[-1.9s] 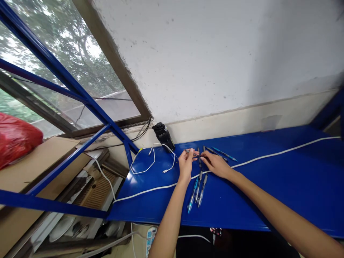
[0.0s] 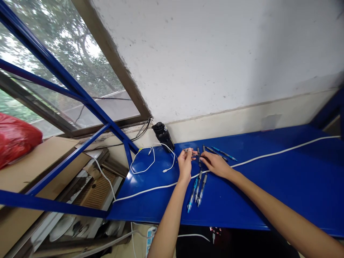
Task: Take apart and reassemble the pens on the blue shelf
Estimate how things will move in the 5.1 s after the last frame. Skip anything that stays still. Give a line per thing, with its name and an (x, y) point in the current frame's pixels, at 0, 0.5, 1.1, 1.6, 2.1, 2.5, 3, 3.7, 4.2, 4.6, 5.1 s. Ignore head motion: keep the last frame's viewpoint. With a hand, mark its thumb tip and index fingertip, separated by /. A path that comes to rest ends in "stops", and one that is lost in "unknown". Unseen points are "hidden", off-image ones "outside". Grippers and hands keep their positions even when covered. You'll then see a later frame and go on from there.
left hand: (191, 148)/(193, 149) (191, 148)/(193, 149) (192, 148)/(194, 149) (198, 151)/(198, 150) (199, 152)/(196, 148) (203, 155)/(199, 151) (202, 155)/(199, 151) (201, 152)/(201, 151) (201, 153)/(197, 149) stops

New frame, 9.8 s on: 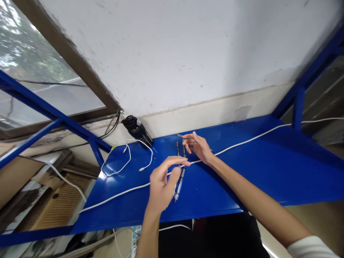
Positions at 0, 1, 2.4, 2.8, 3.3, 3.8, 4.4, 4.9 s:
clear pen with gray grip: (185, 138) (198, 137) (185, 190) (189, 192) (188, 188) stops
clear pen with gray grip: (178, 149) (178, 149) (180, 146) (179, 147) (177, 142) (172, 143) (166, 145) (174, 144)
light blue pen: hidden hidden (173, 224) (180, 220) (178, 201) stops
clear pen with gray grip: (180, 185) (178, 190) (181, 193) (186, 189) (185, 192) stops
right hand: (194, 132)/(184, 137) (195, 135)/(194, 134) (178, 158)/(181, 155) (183, 151)/(184, 152) (180, 155)/(183, 153) (178, 159)/(179, 158) (179, 153)/(179, 151) (181, 152)/(177, 151)

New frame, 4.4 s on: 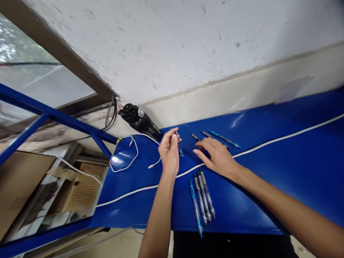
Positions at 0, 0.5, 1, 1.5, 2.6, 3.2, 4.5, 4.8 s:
clear pen with gray grip: (179, 144) (191, 142) (191, 142) (191, 141) (193, 142) (185, 138) stops
left hand: (176, 134)/(177, 129) (183, 135)/(186, 131) (191, 137)/(190, 141) (193, 140)/(193, 139) (198, 142)/(198, 137) (182, 135)/(184, 136) (180, 135)/(182, 132) (184, 136)/(186, 133)
right hand: (196, 152)/(195, 148) (199, 151)/(193, 148) (200, 150)/(199, 152) (202, 149)/(197, 149) (201, 147)/(199, 145) (201, 148)/(193, 142) stops

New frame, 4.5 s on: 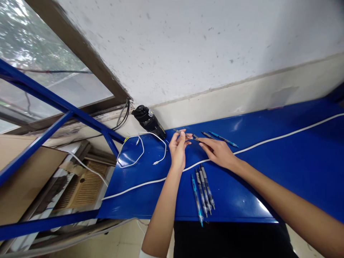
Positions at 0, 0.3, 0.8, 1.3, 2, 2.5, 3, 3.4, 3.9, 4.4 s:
clear pen with gray grip: (188, 137) (189, 137) (190, 136) (190, 137) (180, 134) (195, 138) (194, 138) (196, 137) stops
left hand: (184, 132)/(186, 131) (188, 133)/(189, 131) (190, 134)/(191, 132) (192, 135)/(191, 133) (184, 133)/(183, 132) (202, 139)/(201, 137) (200, 139)/(199, 137) (203, 139)/(201, 137) (201, 137)/(201, 137) (202, 135)/(203, 138)
right hand: (202, 146)/(194, 140) (202, 146)/(194, 140) (202, 146)/(195, 140) (201, 145)/(198, 139) (201, 145)/(199, 144) (202, 145)/(203, 144) (201, 145)/(199, 143) (202, 145)/(203, 143) (203, 144)/(200, 142) (204, 142)/(204, 141)

